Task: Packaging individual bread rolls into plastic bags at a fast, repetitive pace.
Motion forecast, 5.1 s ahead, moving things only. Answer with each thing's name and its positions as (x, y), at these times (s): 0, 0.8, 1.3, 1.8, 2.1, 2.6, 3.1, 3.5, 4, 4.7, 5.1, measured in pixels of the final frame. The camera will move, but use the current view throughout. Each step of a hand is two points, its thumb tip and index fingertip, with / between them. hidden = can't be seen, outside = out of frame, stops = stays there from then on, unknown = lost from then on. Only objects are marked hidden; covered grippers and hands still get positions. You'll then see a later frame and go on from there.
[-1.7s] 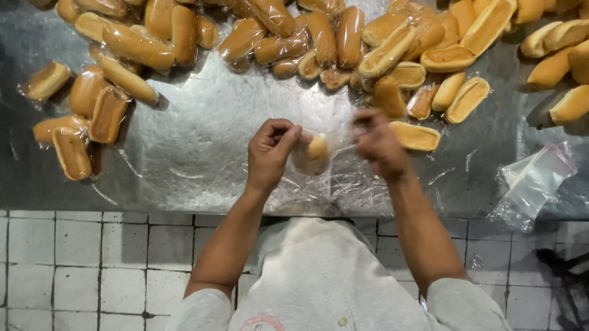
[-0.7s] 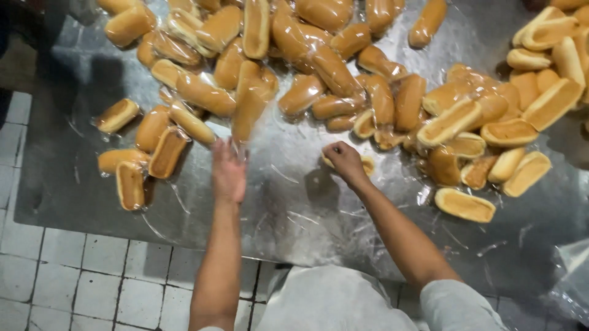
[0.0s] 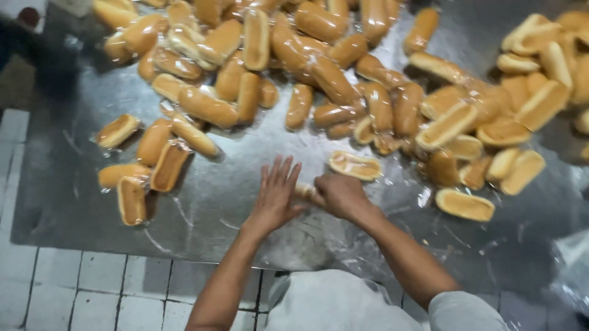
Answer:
bread roll in clear bag: (308, 193) (450, 273) (462, 271) (422, 267) (425, 254) (357, 207) (305, 193) (156, 73) hidden hidden hidden
bread roll in clear bag: (354, 165) (354, 165) (354, 165) (354, 165) (354, 165) (354, 165) (356, 169) (346, 196) (395, 249) (432, 266) (411, 258)
left hand: (302, 207)/(299, 168) (409, 251)/(409, 245) (422, 249)/(421, 238) (398, 256)/(402, 252) (389, 223)/(387, 225) (338, 187)/(334, 190) (291, 198)/(286, 188) (345, 221)/(341, 185) (378, 242)/(384, 213) (410, 251)/(410, 255) (394, 251)/(392, 250)
right hand: (313, 194)/(324, 193) (452, 264)/(453, 260) (471, 257)/(472, 252) (395, 268)/(403, 263) (500, 232)/(510, 227) (376, 194)/(374, 198) (361, 197)/(371, 183) (358, 206)/(359, 199) (411, 233)/(410, 228) (436, 269)/(439, 268) (409, 266)/(414, 264)

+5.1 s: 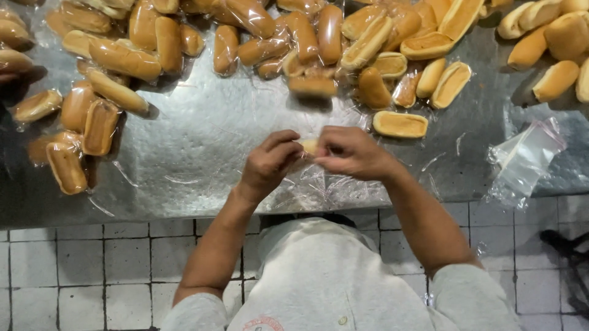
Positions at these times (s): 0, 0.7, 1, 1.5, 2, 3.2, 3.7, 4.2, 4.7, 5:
bread roll in clear bag: (309, 147) (274, 124) (268, 142) outside hidden hidden hidden hidden hidden hidden
bread roll in clear bag: (312, 86) (312, 86) (312, 86) (303, 72) (303, 136) (323, 127) (290, 105) (275, 122) (298, 142) (227, 96)
left hand: (302, 151)/(300, 150) (263, 137)/(259, 137) (267, 161)/(270, 153) (222, 111)/(220, 105) (302, 134)/(304, 127) (305, 120)/(302, 117) (276, 99)/(277, 102) (269, 96)/(272, 99) (295, 169)/(294, 154) (215, 118)/(216, 109)
right hand: (315, 160)/(321, 159) (290, 135)/(297, 131) (296, 148)/(301, 150) (313, 99)/(313, 97) (324, 133)/(320, 131) (411, 117)/(409, 109) (316, 109)/(317, 107) (301, 112)/(301, 109) (308, 161)/(309, 162) (308, 102)/(309, 107)

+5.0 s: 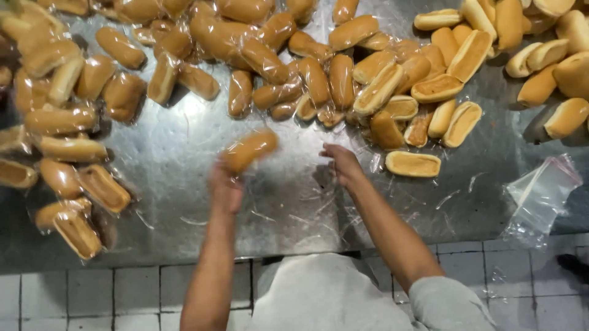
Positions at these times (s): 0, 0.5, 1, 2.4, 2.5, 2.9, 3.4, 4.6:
bread roll in clear bag: (315, 81) (319, 79) (335, 236) (315, 210) (305, 206) (312, 187) (208, 125) hidden
left hand: (233, 162)/(233, 152) (239, 171)/(241, 170) (319, 221)/(329, 204) (306, 172)/(302, 173) (297, 165)/(295, 166) (300, 197)/(295, 193) (184, 162)/(192, 150) (303, 197)/(297, 168)
right hand: (323, 144)/(324, 147) (322, 100)/(321, 101) (335, 219)/(327, 215) (338, 213)/(336, 179) (330, 178)/(331, 174) (326, 195)/(330, 197) (302, 138)/(305, 139) (313, 184)/(313, 179)

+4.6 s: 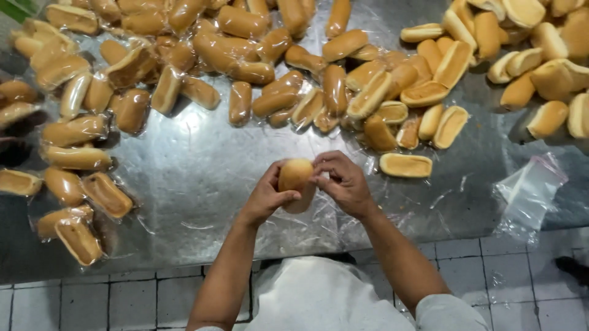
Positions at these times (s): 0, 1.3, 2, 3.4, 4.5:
bread roll in clear bag: (296, 182) (335, 207) (362, 201) (337, 194) (368, 197)
left hand: (302, 193)/(296, 166) (327, 214)/(330, 212) (331, 190)/(328, 188) (314, 165)/(311, 162) (345, 189)/(344, 183)
right hand: (311, 177)/(311, 172) (429, 254)/(438, 246) (401, 223)/(397, 207) (400, 206)/(404, 194) (365, 192)/(365, 188)

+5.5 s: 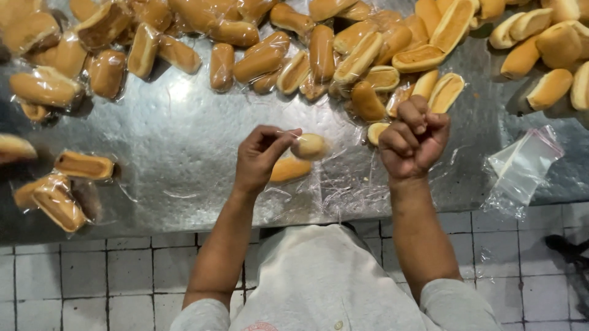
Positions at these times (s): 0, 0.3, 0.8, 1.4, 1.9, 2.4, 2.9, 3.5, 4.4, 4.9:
bread roll in clear bag: (310, 145) (266, 153) (236, 126) (236, 139) (111, 70) stops
bread roll in clear bag: (289, 169) (289, 169) (289, 169) (272, 171) (277, 142) (269, 127) (341, 197) (330, 171) (298, 177) (273, 148)
left hand: (294, 139)/(289, 137) (256, 115)/(254, 114) (210, 93)/(213, 95) (221, 149)/(225, 140) (275, 157)/(263, 145) (256, 127)/(260, 117) (324, 197)/(335, 164) (319, 175)/(318, 171) (293, 160)/(291, 161) (247, 120)/(250, 127)
right hand: (402, 124)/(416, 131) (286, 133)/(284, 126) (245, 84)/(245, 91) (265, 164)/(273, 148) (284, 169)/(297, 148) (313, 171)/(317, 154) (344, 194)/(336, 194) (335, 182)/(332, 179) (365, 147)/(371, 157) (289, 124)/(290, 122)

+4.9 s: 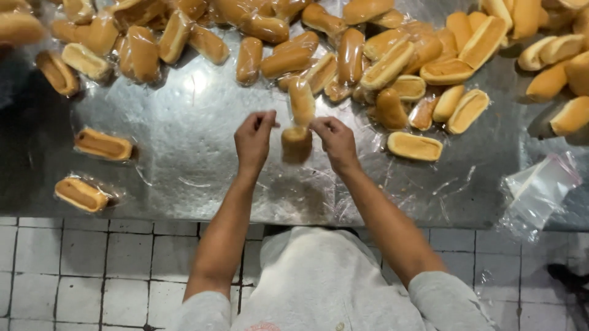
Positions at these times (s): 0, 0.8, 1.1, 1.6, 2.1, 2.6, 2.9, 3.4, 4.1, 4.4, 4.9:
bread roll in clear bag: (296, 144) (184, 43) stops
bread roll in clear bag: (301, 99) (295, 98) (297, 125) (318, 169) (336, 192) (342, 177) (339, 182) (336, 174) (332, 185) (331, 164) (307, 131)
left hand: (274, 114)/(276, 120) (213, 121)/(202, 104) (297, 148)/(296, 123) (321, 180)/(323, 155) (330, 195)/(335, 169) (331, 176)/(333, 166) (326, 174)/(329, 173) (320, 181)/(320, 177) (340, 192)/(343, 175) (323, 135)/(318, 137) (293, 137)/(290, 141)
right hand: (315, 122)/(316, 120) (293, 116)/(306, 114) (298, 127)/(298, 101) (332, 152)/(329, 148) (335, 190)/(340, 187) (354, 181)/(360, 179) (353, 179)/(359, 175) (354, 183)/(359, 178) (334, 203)/(341, 199) (427, 156)/(429, 139) (321, 146)/(323, 141)

